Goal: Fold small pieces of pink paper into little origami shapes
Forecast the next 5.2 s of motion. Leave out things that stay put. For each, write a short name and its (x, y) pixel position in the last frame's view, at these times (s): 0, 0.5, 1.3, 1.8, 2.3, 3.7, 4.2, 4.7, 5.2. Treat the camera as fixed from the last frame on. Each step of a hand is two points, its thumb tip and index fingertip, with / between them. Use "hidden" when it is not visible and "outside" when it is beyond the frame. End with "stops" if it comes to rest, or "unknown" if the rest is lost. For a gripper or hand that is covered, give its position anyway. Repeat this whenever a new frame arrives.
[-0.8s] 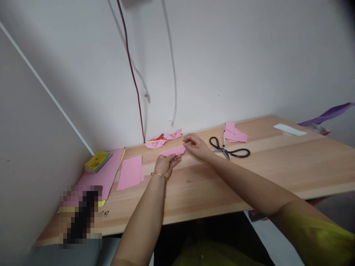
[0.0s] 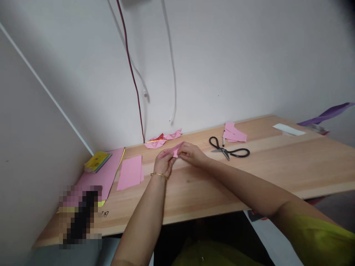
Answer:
left hand: (174, 153)/(171, 151) (175, 154)/(171, 151) (177, 156)/(174, 153) (178, 156)/(175, 153) (178, 156)/(175, 153) (176, 155)/(176, 155) (178, 156)/(178, 155) (179, 156)/(178, 155) (178, 157)/(177, 157)

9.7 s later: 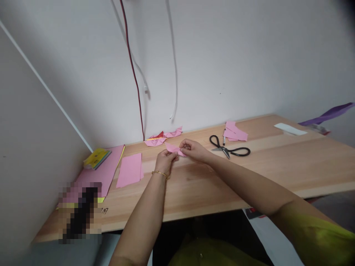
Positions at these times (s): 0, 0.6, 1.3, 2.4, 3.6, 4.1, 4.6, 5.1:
right hand: (181, 151)/(181, 150) (180, 151)/(181, 152) (180, 148)/(182, 150) (180, 150)/(181, 152) (181, 151)/(180, 147) (183, 156)/(185, 158) (184, 157)/(182, 159) (187, 155)/(186, 156)

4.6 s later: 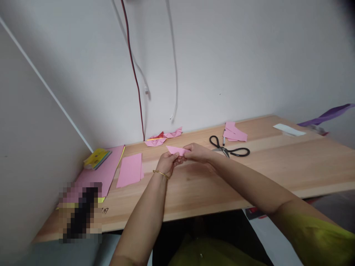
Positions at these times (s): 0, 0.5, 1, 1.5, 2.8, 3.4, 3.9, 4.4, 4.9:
left hand: (181, 153)/(180, 155) (175, 150)/(174, 152) (175, 148)/(174, 151) (170, 147)/(174, 151) (170, 146)/(173, 150) (172, 147)/(172, 152) (172, 149)/(171, 148) (174, 150)/(171, 151) (178, 152)/(176, 149)
right hand: (185, 157)/(183, 159) (187, 155)/(186, 156) (177, 153)/(176, 154) (179, 149)/(175, 153) (181, 150)/(180, 150) (180, 151)/(183, 153) (183, 148)/(186, 151) (183, 144)/(183, 142) (181, 149)/(180, 146)

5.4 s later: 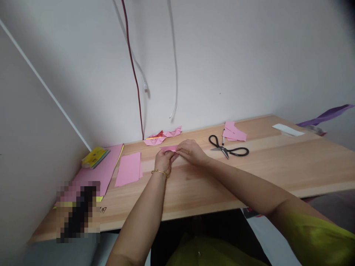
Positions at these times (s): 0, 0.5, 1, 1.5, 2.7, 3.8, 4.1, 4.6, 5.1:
small folded pink paper: (172, 149) (173, 149) (174, 149) (174, 149) (176, 152) (180, 159) (181, 158) (181, 161) (182, 163)
left hand: (176, 151)/(172, 149) (178, 151)/(174, 149) (179, 151)/(177, 149) (177, 150)/(175, 150) (178, 151)/(176, 150) (177, 155)/(178, 156) (176, 155)/(177, 156) (177, 156)/(178, 159) (179, 158)/(178, 160)
right hand: (178, 152)/(177, 152) (177, 152)/(174, 149) (180, 149)/(179, 149) (180, 149)/(179, 150) (180, 151)/(180, 153) (181, 155)/(182, 157) (183, 157)/(181, 157) (182, 157)/(181, 159) (183, 158)/(182, 159)

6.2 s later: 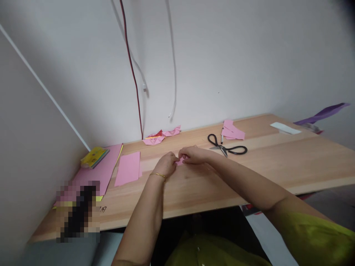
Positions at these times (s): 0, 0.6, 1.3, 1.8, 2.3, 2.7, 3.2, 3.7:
small folded pink paper: (180, 162) (180, 160) (179, 162) (181, 162) (180, 158) (176, 147) (176, 149) (178, 152)
left hand: (175, 163)/(181, 161) (177, 163)/(179, 160) (173, 165)/(173, 162) (179, 158)/(179, 162) (177, 154)/(177, 156) (170, 147)/(173, 151) (175, 151)/(171, 146) (180, 153)/(176, 155)
right hand: (186, 161)/(180, 159) (188, 160)/(180, 160) (186, 160)/(182, 159) (184, 160)/(183, 161) (184, 156)/(183, 157) (181, 146)/(180, 146) (182, 143)/(181, 147) (180, 150)/(182, 153)

